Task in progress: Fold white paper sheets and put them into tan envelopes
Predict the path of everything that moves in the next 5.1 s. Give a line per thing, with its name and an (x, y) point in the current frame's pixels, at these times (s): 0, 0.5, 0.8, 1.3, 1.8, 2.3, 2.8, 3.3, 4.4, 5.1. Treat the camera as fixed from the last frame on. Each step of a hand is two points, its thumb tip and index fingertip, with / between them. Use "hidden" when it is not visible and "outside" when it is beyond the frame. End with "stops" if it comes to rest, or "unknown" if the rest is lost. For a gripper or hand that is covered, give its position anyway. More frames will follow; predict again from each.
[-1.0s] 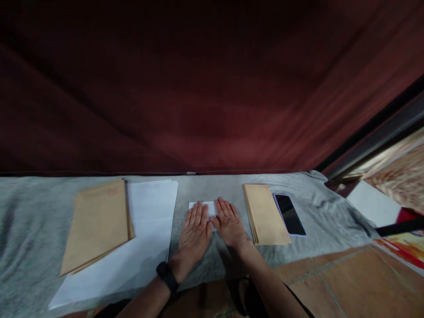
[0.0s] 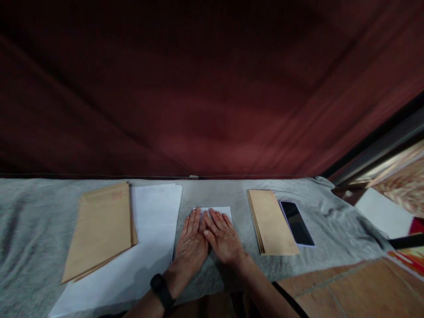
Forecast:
folded white paper sheet: (212, 222) (212, 222) (213, 223) (212, 223) (214, 222) (213, 221) (212, 224) (212, 222) (213, 221) (222, 204)
left hand: (203, 234)/(206, 214) (201, 234)/(199, 215) (199, 235)/(196, 215) (199, 235)/(196, 215) (199, 235)/(198, 214) (217, 238)/(215, 219) (210, 237)/(212, 217) (208, 230)/(203, 213) (195, 223)/(195, 207) (192, 207)/(190, 199)
right hand: (207, 232)/(204, 216) (217, 226)/(218, 210) (227, 221)/(229, 206) (233, 217)/(232, 211) (231, 216)/(230, 220) (230, 217)/(229, 219) (210, 229)/(208, 215) (218, 226)/(220, 210) (207, 242)/(208, 222) (230, 207)/(222, 204)

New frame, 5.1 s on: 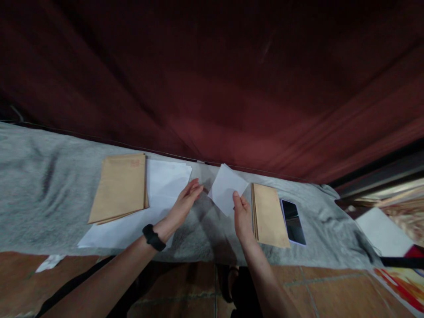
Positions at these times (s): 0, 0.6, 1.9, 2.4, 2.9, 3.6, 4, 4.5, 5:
folded white paper sheet: (227, 189) (217, 205) (214, 207) (215, 207) (215, 207) (215, 206) (216, 204) (213, 194) (221, 202)
left hand: (200, 186)/(198, 179) (201, 198)/(204, 178) (215, 218)/(222, 203) (211, 216)/(214, 201) (203, 218)/(205, 201) (214, 226)/(214, 209) (216, 215)/(219, 200) (213, 192)/(216, 194) (202, 204)/(203, 185)
right hand: (234, 193)/(227, 189) (234, 204)/(233, 205) (213, 212)/(215, 198) (223, 211)/(227, 197) (225, 212)/(230, 199) (234, 207)/(233, 204) (230, 198)/(231, 205) (227, 200)/(224, 199) (235, 202)/(237, 192)

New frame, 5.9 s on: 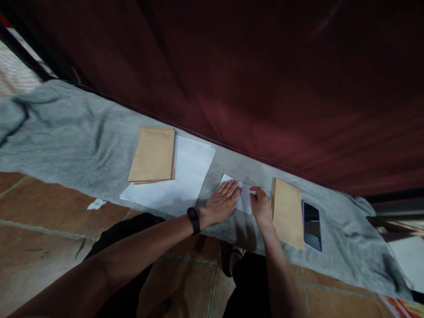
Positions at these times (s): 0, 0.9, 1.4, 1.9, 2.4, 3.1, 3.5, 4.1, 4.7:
left hand: (234, 202)/(240, 190) (230, 199)/(237, 186) (228, 195)/(230, 181) (225, 194)/(228, 179) (222, 193)/(225, 177) (229, 201)/(235, 190) (229, 202)/(235, 192) (228, 203)/(231, 188) (226, 201)/(228, 186)
right hand: (253, 195)/(249, 190) (232, 197)/(235, 184) (237, 198)/(244, 186) (245, 200)/(253, 189) (249, 202)/(258, 191) (233, 203)/(237, 190) (232, 202)/(237, 190) (238, 206)/(247, 195) (240, 203)/(247, 192)

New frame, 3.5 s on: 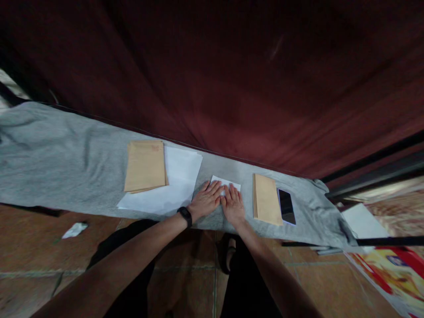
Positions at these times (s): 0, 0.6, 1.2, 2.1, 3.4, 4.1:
left hand: (219, 198)/(224, 189) (218, 199)/(220, 187) (216, 198)/(217, 185) (224, 195)/(223, 183) (224, 197)/(218, 179) unknown
right hand: (222, 198)/(225, 187) (228, 201)/(234, 190) (229, 197)/(233, 188) (226, 196)/(227, 185) (237, 192)/(238, 192) (238, 188)/(239, 193)

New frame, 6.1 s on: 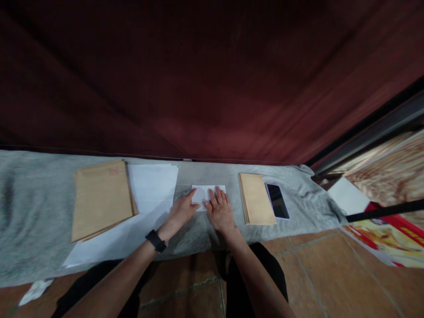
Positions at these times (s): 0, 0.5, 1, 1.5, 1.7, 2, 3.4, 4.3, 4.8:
right hand: (207, 204)/(211, 191) (210, 204)/(212, 190) (213, 204)/(214, 191) (218, 201)/(223, 189) (220, 201)/(227, 190) (224, 199)/(227, 192) (223, 192)/(222, 195) (229, 208)/(219, 207) (219, 202)/(213, 195)

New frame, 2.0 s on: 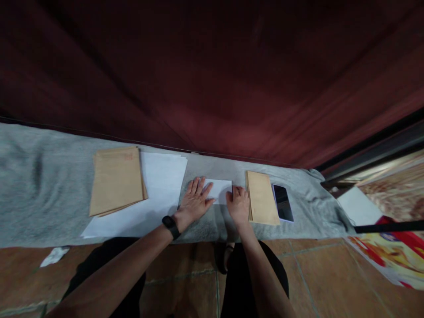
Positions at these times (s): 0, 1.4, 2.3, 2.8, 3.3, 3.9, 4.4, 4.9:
left hand: (213, 200)/(212, 184) (206, 187)/(203, 188) (193, 201)/(205, 198) (206, 198)/(210, 188) (207, 200)/(212, 187) stops
right hand: (229, 194)/(232, 187) (230, 186)/(227, 190) (233, 204)/(224, 201) (224, 196)/(219, 189) (210, 194)/(210, 185) (220, 195)/(224, 184) stops

